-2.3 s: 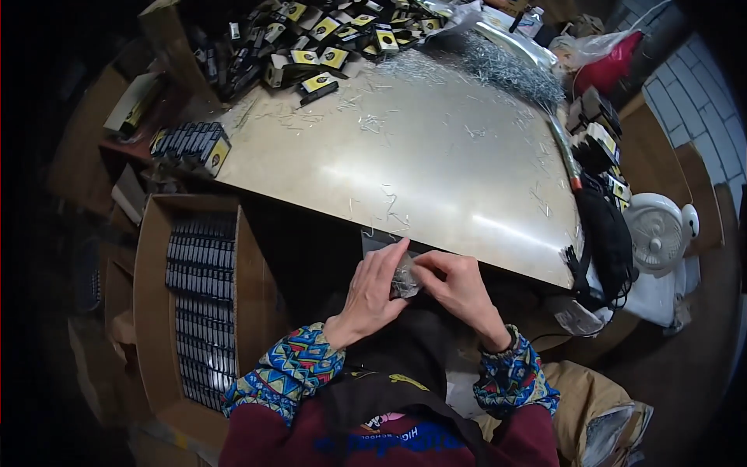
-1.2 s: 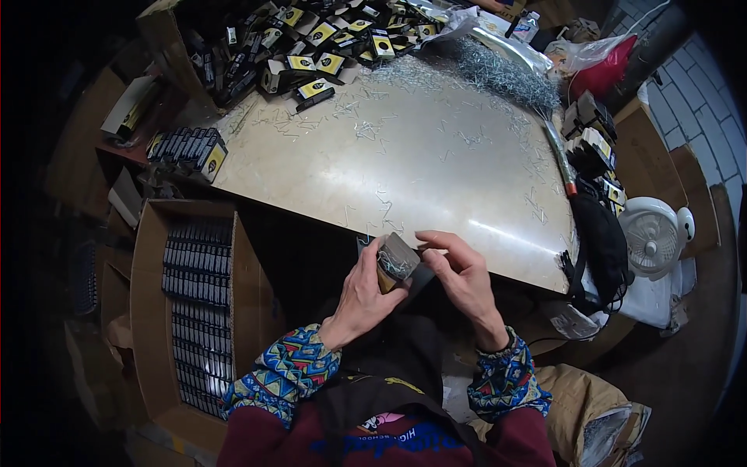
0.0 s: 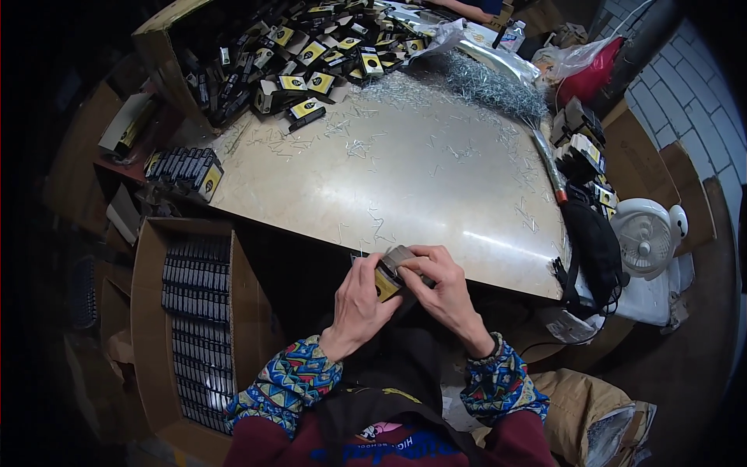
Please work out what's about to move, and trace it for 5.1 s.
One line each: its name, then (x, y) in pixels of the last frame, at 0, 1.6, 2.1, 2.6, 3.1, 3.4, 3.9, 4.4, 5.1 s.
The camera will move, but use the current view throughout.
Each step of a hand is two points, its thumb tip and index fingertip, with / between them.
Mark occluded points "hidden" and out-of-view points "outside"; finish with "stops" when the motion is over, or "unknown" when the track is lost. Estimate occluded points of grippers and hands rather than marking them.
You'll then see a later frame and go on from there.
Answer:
small black and yellow box: (390, 277) (395, 271) (382, 277) (382, 279) (380, 282) (379, 281) (377, 280) (421, 223) (304, 184)
small black and yellow box: (305, 112) (305, 112) (305, 112) (305, 112) (305, 112) (305, 112) (305, 112) (305, 112) (320, 114)
left hand: (398, 294)/(380, 254) (397, 295)/(375, 244) (395, 287)/(368, 244) (394, 290)/(376, 254) (388, 295)/(370, 258) (384, 296)/(368, 259) (392, 290)/(370, 263) (413, 228)/(404, 202) (317, 132)/(313, 109)
right hand: (405, 273)/(402, 262) (424, 247)/(420, 243) (392, 279)/(401, 258) (392, 283)/(392, 266) (391, 280)/(389, 267) (388, 279)/(387, 266) (388, 286)/(386, 274) (443, 231)/(445, 212) (371, 122)/(369, 109)

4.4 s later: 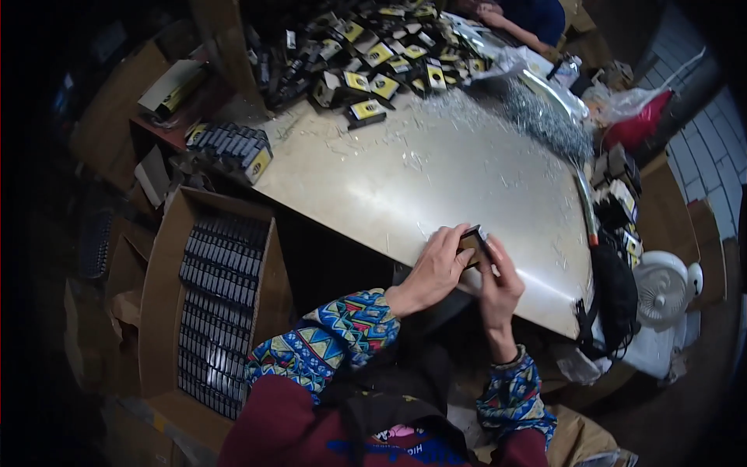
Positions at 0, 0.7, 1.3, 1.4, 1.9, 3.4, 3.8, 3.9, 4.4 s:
small black and yellow box: (472, 248) (361, 190) (289, 156) stops
small black and yellow box: (366, 113) (383, 119) (421, 183) (422, 181) (352, 303) (401, 340) (392, 343) (393, 342) (413, 331)
left hand: (461, 250)/(457, 224) (377, 135)/(375, 111) (418, 196)/(415, 162) (419, 198)/(418, 155) (336, 278)/(350, 276) (411, 355)/(388, 322) (402, 353)/(385, 323) (392, 356)/(380, 326) (408, 322)/(415, 300)
right hand: (488, 258)/(492, 240) (430, 135)/(429, 122) (490, 229)/(492, 213) (492, 238)/(493, 225) (495, 235)/(498, 221) (423, 331)/(407, 313) (405, 362)/(394, 347) (399, 365)/(386, 350) (422, 323)/(418, 311)

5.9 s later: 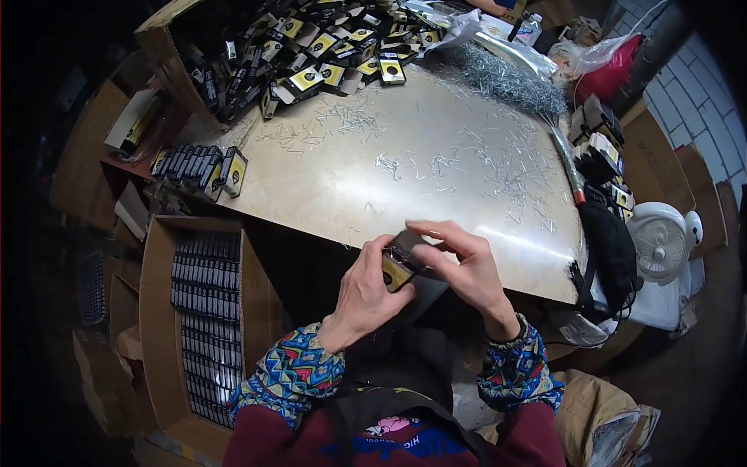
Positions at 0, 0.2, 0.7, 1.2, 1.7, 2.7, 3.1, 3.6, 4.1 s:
small black and yellow box: (398, 265) (399, 264) (393, 261) (394, 259) (405, 273) (407, 279) (402, 283) (397, 278) (488, 229)
left hand: (410, 283)/(392, 236) (410, 279)/(392, 234) (405, 281)/(377, 229) (409, 278)/(378, 228) (412, 283)/(388, 233) (412, 290)/(401, 242) (413, 292)/(395, 247) (408, 288)/(386, 254) (423, 279)/(405, 232)
right hand: (417, 255)/(415, 227) (410, 260)/(412, 245) (412, 251)/(412, 230) (420, 256)/(426, 222) (407, 273)/(411, 256) (417, 274)/(417, 262) (415, 285)/(414, 270) (406, 278)/(407, 263) (488, 250)/(489, 232)

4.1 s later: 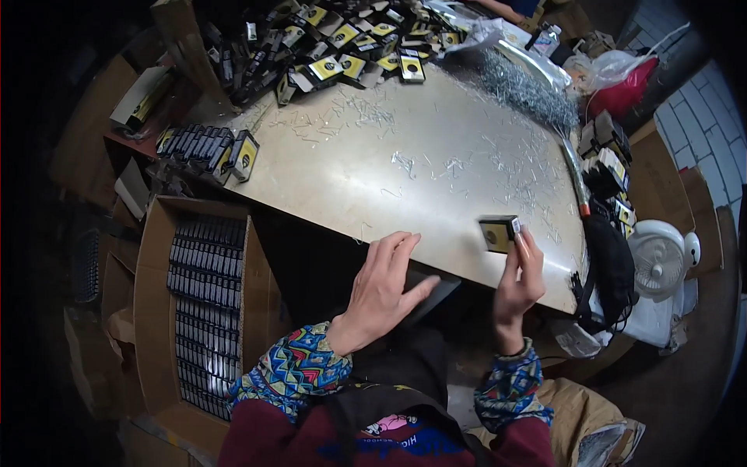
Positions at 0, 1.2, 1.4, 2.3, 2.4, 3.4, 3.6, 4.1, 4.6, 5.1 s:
small black and yellow box: (500, 235) (265, 135) stops
small black and yellow box: (324, 69) (399, 130) (381, 171) (383, 344) (384, 346) (371, 338) (365, 338) (402, 295) (397, 284) (399, 283)
left hand: (429, 280)/(415, 231) (384, 141)/(368, 126) (372, 164)/(368, 163) (383, 330)/(386, 324) (380, 329)/(382, 324) (381, 351)/(368, 318) (386, 347)/(369, 311) (407, 322)/(385, 271) (403, 301)/(388, 261) (406, 301)/(387, 254)
right hand: (495, 255)/(497, 237) (460, 182)/(458, 163) (510, 193)/(515, 180) (387, 213)/(387, 190) (385, 243)/(387, 216) (392, 351)/(380, 334) (405, 328)/(397, 313) (433, 287)/(432, 280) (421, 282)/(427, 263) (429, 264)/(428, 241)

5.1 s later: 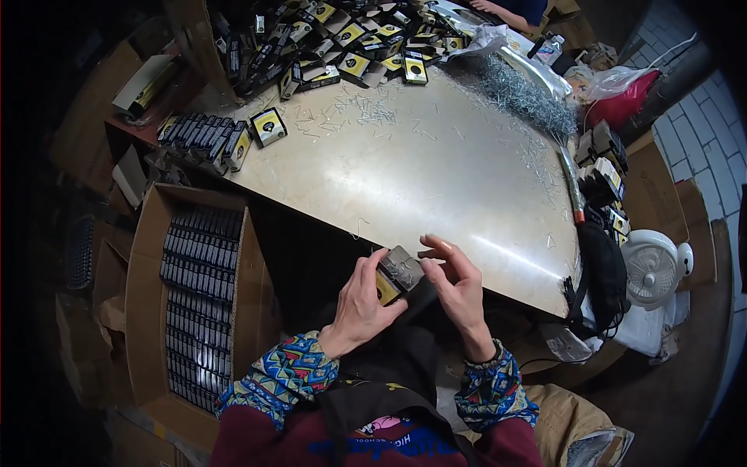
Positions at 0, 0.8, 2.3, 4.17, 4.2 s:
small black and yellow box: (394, 278) (412, 270) (396, 282) (268, 143) (268, 143)
left hand: (400, 298)/(383, 250) (410, 297)/(393, 238) (406, 291)/(388, 260) (330, 110)/(330, 95) (331, 98)/(331, 85)
right hand: (425, 261)/(424, 239) (440, 252)/(438, 246) (408, 283)/(410, 271) (393, 135)/(394, 118) (401, 138)/(400, 122)

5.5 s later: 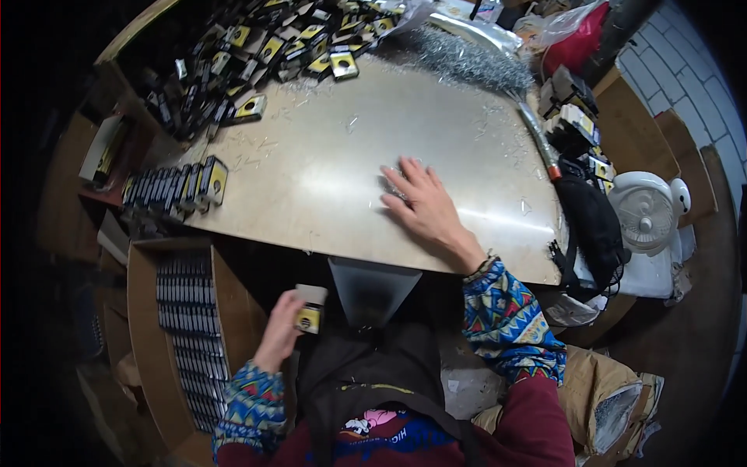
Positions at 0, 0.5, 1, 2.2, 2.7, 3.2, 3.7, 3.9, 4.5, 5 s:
small black and yellow box: (308, 313) (366, 347) (359, 328) (349, 295) (354, 295) (344, 241) hidden hidden hidden (234, 174)
small black and yellow box: (343, 65) (343, 65) (343, 65) (343, 65) (343, 65) (343, 65) (343, 65) (323, 62) (324, 61) (294, 299)
left hand: (301, 301)/(307, 292) (364, 332)/(364, 324) (377, 344)/(356, 316) (372, 304)/(339, 271) (367, 306)/(341, 275) (357, 256)/(324, 216) (337, 75)/(329, 59) (359, 74)/(344, 58) (322, 85)/(307, 89) (279, 283)/(290, 273)
right hand: (392, 198)/(391, 171) (364, 289)/(363, 254) (373, 347)/(358, 329) (366, 299)/(362, 283) (365, 294)/(363, 281) (409, 260)/(402, 245) (480, 122)/(490, 111) (445, 113)/(451, 103) (362, 132)/(367, 109) (405, 188)/(410, 157)

